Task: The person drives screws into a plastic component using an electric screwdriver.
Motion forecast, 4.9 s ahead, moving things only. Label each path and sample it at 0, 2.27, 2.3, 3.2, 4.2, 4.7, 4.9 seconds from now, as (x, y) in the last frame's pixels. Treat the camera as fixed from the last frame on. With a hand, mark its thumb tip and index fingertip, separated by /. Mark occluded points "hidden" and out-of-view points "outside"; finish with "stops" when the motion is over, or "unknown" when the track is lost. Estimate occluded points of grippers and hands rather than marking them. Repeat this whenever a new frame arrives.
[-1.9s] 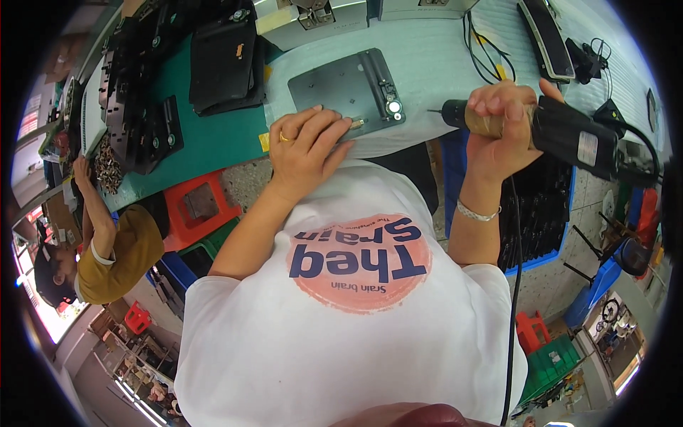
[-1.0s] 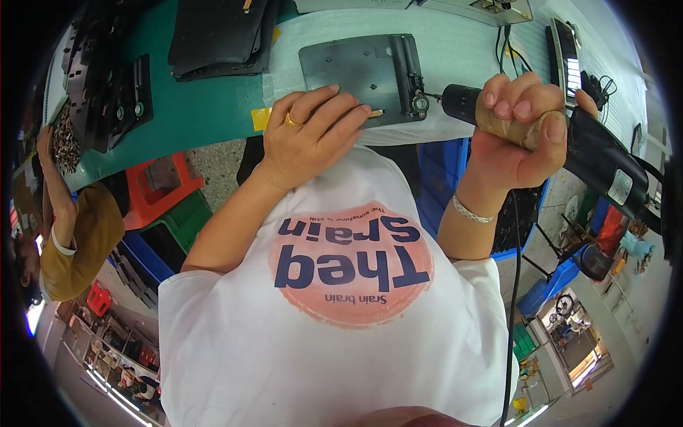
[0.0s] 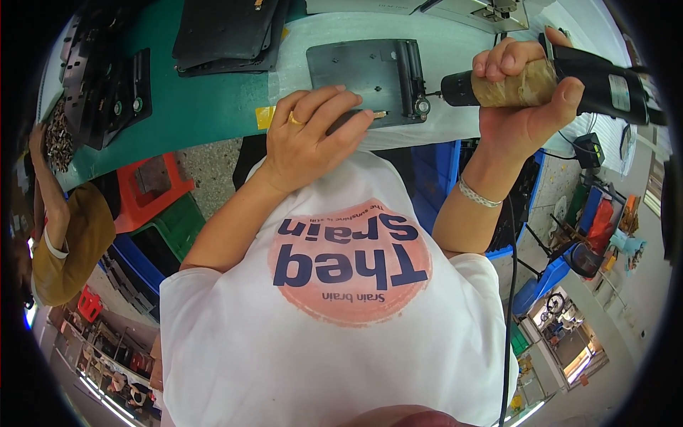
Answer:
black electric screwdriver with taped grip: (553, 85) (582, 100) (581, 99) (570, 112) (542, 129) (533, 127) (532, 126)
left hand: (354, 128)/(370, 117) (419, 122)/(428, 85) (419, 122)/(428, 84) (417, 119)/(423, 78) (397, 100)/(404, 96) (389, 102)/(397, 96) (392, 100)/(395, 92)
right hand: (587, 96)/(534, 20) (648, 149)/(593, 39) (648, 152)/(592, 37) (590, 96)/(584, 86) (526, 106)/(541, 95) (514, 106)/(530, 93) (514, 105)/(530, 93)

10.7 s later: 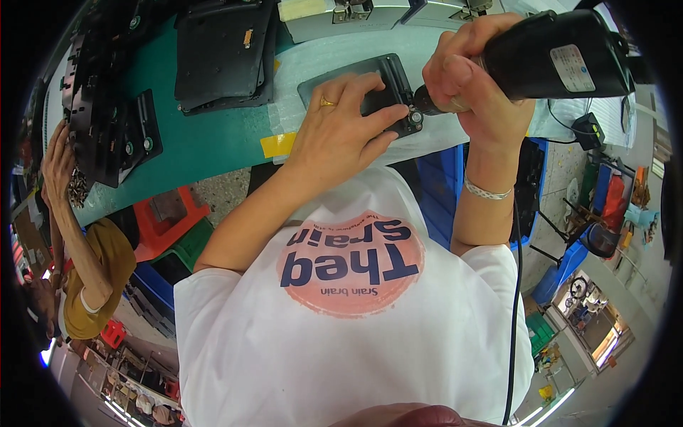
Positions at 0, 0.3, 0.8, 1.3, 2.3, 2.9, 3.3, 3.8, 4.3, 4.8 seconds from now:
black electric screwdriver with taped grip: (496, 66) (504, 79) (552, 90) (584, 132) (585, 162) (590, 155) (588, 151) (575, 127) (567, 107) (577, 119)
left hand: (389, 139)/(401, 115) (387, 137)/(404, 114) (390, 137)/(402, 101) (425, 122)/(422, 71) (388, 121)/(401, 84) (428, 181)/(440, 172) (426, 209)/(443, 206) (425, 197)/(450, 198) (381, 173)/(407, 175) (355, 138)/(370, 127)
right hand: (450, 64)/(473, 49) (463, 70)/(483, 59) (532, 69)/(542, 46) (615, 138)/(623, 107) (613, 174)/(625, 143) (610, 158)/(621, 133) (596, 143)/(608, 116) (597, 156)/(582, 80) (615, 165)/(578, 58) (613, 191)/(592, 63)

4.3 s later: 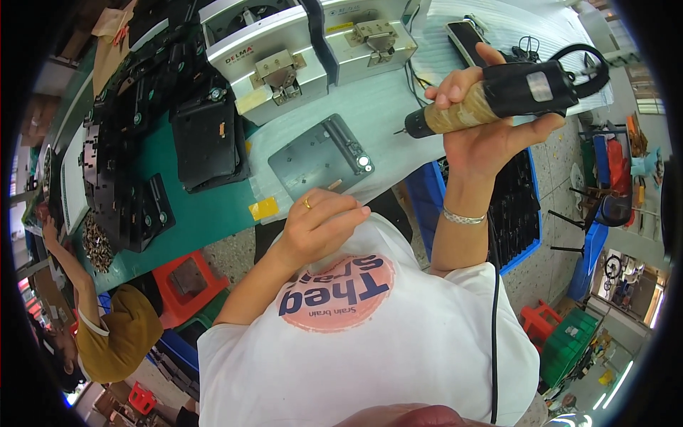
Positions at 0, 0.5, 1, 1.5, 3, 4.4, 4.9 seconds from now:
black electric screwdriver with taped grip: (488, 96) (499, 101) (424, 29) (371, 14) (320, 9) (413, 94) (398, 107)
left hand: (351, 216)/(366, 211) (324, 192)/(328, 180) (347, 201)/(345, 165) unknown
right hand: (561, 123)/(478, 44) (567, 148)/(489, 40) (391, 17)/outside (331, 14)/outside (276, 20)/outside (388, 102)/(386, 52) (369, 119)/(388, 65)

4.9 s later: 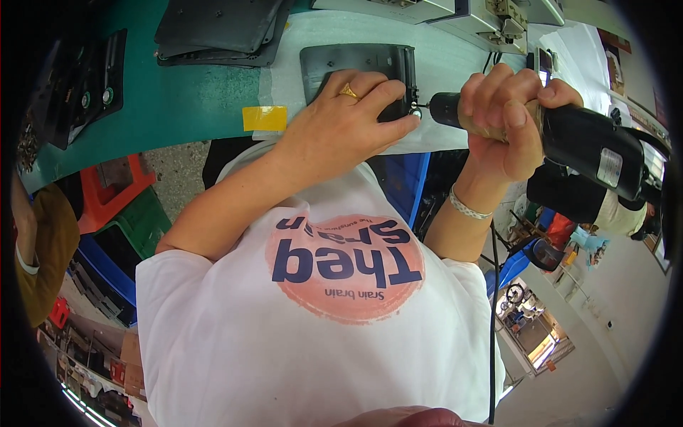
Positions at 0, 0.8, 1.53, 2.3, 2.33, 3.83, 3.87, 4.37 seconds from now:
black electric screwdriver with taped grip: (544, 128) (541, 123) (529, 103) (527, 101) (528, 102) (541, 144) (538, 141) (531, 141)
black plastic plate with round fitting: (360, 85) (360, 85) (360, 85) (360, 85) (360, 85) (360, 85) (366, 86) (385, 97)
left hand: (385, 139)/(413, 123) (385, 137)/(412, 121) (379, 134)/(408, 117) (377, 134)/(403, 118) (378, 134)/(404, 118) (361, 131)/(372, 79) (358, 130)/(368, 74) (361, 143)/(382, 60)
right hand: (511, 112)/(556, 85) (572, 222)/(561, 59) (588, 168)/(519, 37) (590, 170)/(511, 29) (588, 170)/(513, 31) (534, 123)/(546, 96) (532, 120)/(543, 93) (525, 116)/(538, 99)

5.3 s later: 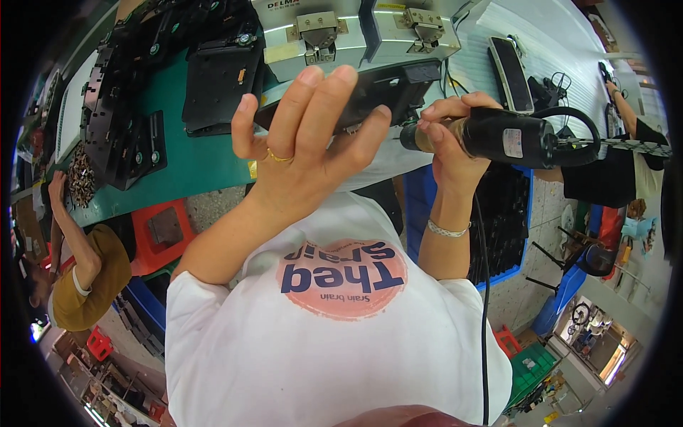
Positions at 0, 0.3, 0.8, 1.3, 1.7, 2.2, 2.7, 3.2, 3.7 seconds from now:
black electric screwdriver with taped grip: (472, 135) (468, 133) (467, 135) (493, 139) (503, 142) (487, 128) (465, 93) (476, 116) hidden
black plastic plate with round fitting: (357, 98) (383, 89) (391, 87) (346, 130) (339, 131) (339, 125) (336, 121) (338, 125) (351, 120)
left hand: (352, 115)/(383, 113) (382, 106)/(420, 113) (399, 111)/(426, 111) (348, 173)/(352, 113) (345, 171)/(348, 119) (337, 168)/(345, 144) (330, 165)/(325, 111) (333, 178)/(319, 113) (314, 179)/(350, 117)
right hand: (422, 128)/(465, 93) (416, 124)/(463, 93) (419, 114)/(467, 99) (466, 117)/(494, 98) (483, 119)/(503, 99) (459, 103)/(485, 84) (439, 73)/(458, 56) (446, 96)/(468, 77) unknown

